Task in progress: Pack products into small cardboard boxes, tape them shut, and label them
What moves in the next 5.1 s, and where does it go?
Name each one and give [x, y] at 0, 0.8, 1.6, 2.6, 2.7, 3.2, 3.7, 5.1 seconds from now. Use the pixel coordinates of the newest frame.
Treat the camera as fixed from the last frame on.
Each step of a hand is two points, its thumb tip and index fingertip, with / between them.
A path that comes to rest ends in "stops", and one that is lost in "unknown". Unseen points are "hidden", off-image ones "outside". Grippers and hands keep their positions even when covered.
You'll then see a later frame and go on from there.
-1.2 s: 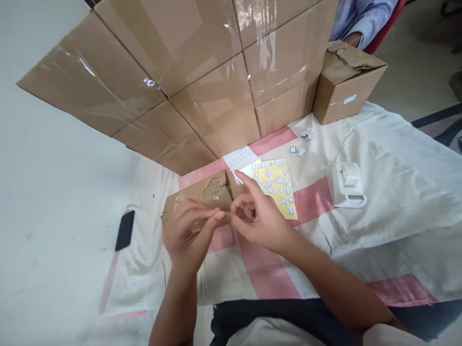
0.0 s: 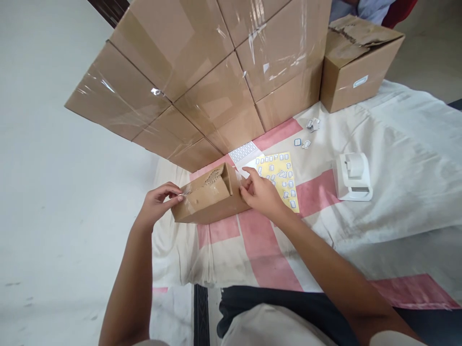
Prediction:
left hand: [182, 198]/[180, 196] [171, 199]/[162, 203] [184, 202]/[180, 196] [192, 198]/[189, 191] [193, 199]/[189, 190] [192, 195]/[186, 180] [195, 187]/[193, 185] [294, 215]/[295, 214]
right hand: [243, 189]/[241, 171] [227, 204]/[218, 200] [226, 204]/[218, 198] [226, 204]/[218, 199] [226, 204]/[218, 198] [225, 204]/[218, 198] [225, 204]/[218, 198] [283, 184]/[275, 179]

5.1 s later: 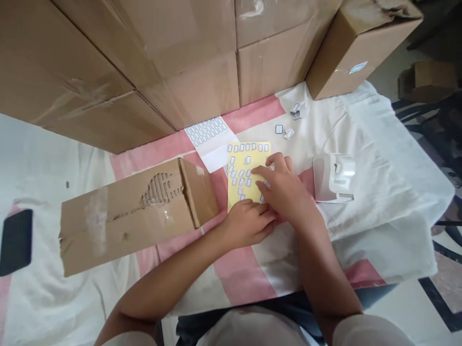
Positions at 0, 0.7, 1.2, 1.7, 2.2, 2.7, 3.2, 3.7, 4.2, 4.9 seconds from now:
cardboard box with torn patch: [137, 213] [137, 213] [137, 213] [137, 213] [137, 213] [137, 213] [137, 213] [137, 213] [132, 211] [137, 225]
small white label sticker: hidden hidden [249, 175] [215, 182] [207, 192] [203, 197] [203, 199] [203, 205] stops
left hand: [274, 221]/[273, 218] [271, 223]/[268, 224] [271, 222]/[270, 223] [283, 272]/[270, 274] [278, 273]/[270, 271] [280, 269]/[265, 265] [279, 267]/[264, 263] [261, 277]/[266, 271] [210, 225]/[179, 197] [197, 241]/[165, 242]
right hand: [262, 182]/[252, 175] [258, 183]/[251, 187] [257, 182]/[250, 182] [226, 197]/[218, 195] [219, 198]/[211, 197] [213, 200]/[203, 193] [211, 203]/[209, 203] [217, 197]/[202, 172] [215, 204]/[197, 169] [204, 237]/[182, 195]

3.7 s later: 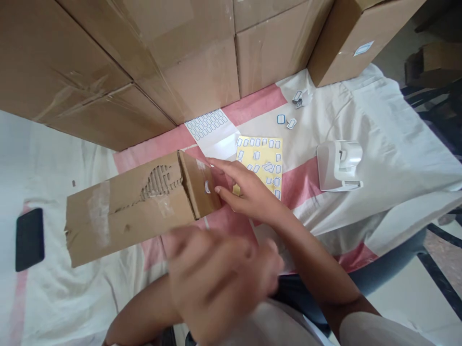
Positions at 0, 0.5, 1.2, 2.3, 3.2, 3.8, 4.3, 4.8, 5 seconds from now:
cardboard box with torn patch: [141, 204] [137, 203] [143, 217] [143, 211] [142, 203] outside [403, 75] [390, 41] [399, 39]
small white label sticker: [207, 187] [207, 187] [207, 187] [202, 225] hidden hidden hidden outside outside
left hand: [268, 263]/[273, 257] [215, 215]/[183, 187] [202, 232]/[171, 231] [199, 228]/[170, 238] [195, 240]/[167, 244] unknown
right hand: [220, 188]/[204, 163] [219, 195]/[200, 159] [209, 228]/[186, 187] [206, 218]/[198, 192] [188, 229]/[204, 200] [442, 199]/[438, 169] [409, 136]/[431, 117] [395, 124]/[423, 103] [387, 124]/[409, 103]

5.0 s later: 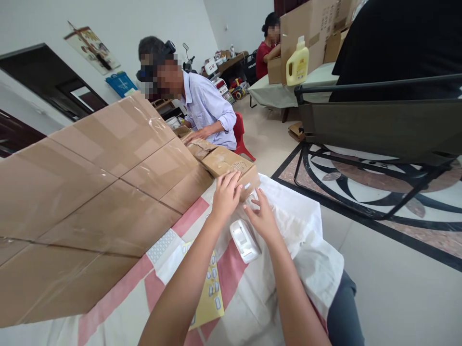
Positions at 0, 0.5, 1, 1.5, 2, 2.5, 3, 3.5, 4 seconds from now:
cardboard box with torn patch: [231, 168] [223, 162] stops
purple tissue pack: hidden hidden hidden hidden outside outside [35, 270] [39, 270] outside
left hand: [239, 184]/[240, 171] [228, 171]/[229, 161] [212, 194]/[213, 181] [19, 336]/[32, 326] [27, 293]/[27, 293] outside outside outside outside
right hand: [244, 205]/[254, 186] [245, 206]/[253, 189] [247, 202]/[255, 193] [41, 330]/[29, 339] outside outside [28, 281]/[40, 266] [23, 286]/[46, 250] outside

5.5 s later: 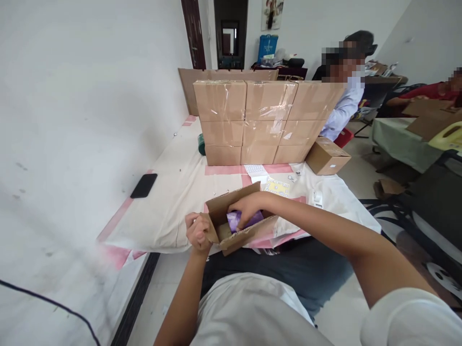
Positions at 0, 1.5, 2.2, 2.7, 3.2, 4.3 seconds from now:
cardboard box with tabbed flaps: [238, 219] [238, 208] [241, 207] [250, 209] [247, 205] [263, 195]
purple tissue pack: [244, 220] [242, 211] [237, 216] [245, 214] [245, 214] [260, 202]
left hand: [206, 235]/[208, 234] [205, 229]/[212, 233] [206, 227]/[213, 230] [230, 225]/[246, 219] [227, 223]/[254, 220] [210, 223]/[201, 202]
right hand: [237, 235]/[230, 219] [225, 198]/[224, 205] [258, 188]/[254, 188] [263, 202]/[253, 186] [270, 195]/[261, 182] [282, 200]/[268, 204]

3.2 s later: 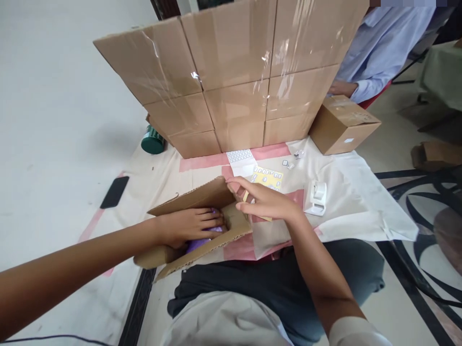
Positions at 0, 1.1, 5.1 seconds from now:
cardboard box with tabbed flaps: [199, 229] [199, 226] [232, 205]
purple tissue pack: [206, 234] [213, 226] hidden
left hand: [189, 242]/[223, 236] [123, 276]/[121, 238] [229, 209]/[230, 186]
right hand: [236, 207]/[227, 187] [245, 222]/[233, 221] [320, 205]/[319, 207]

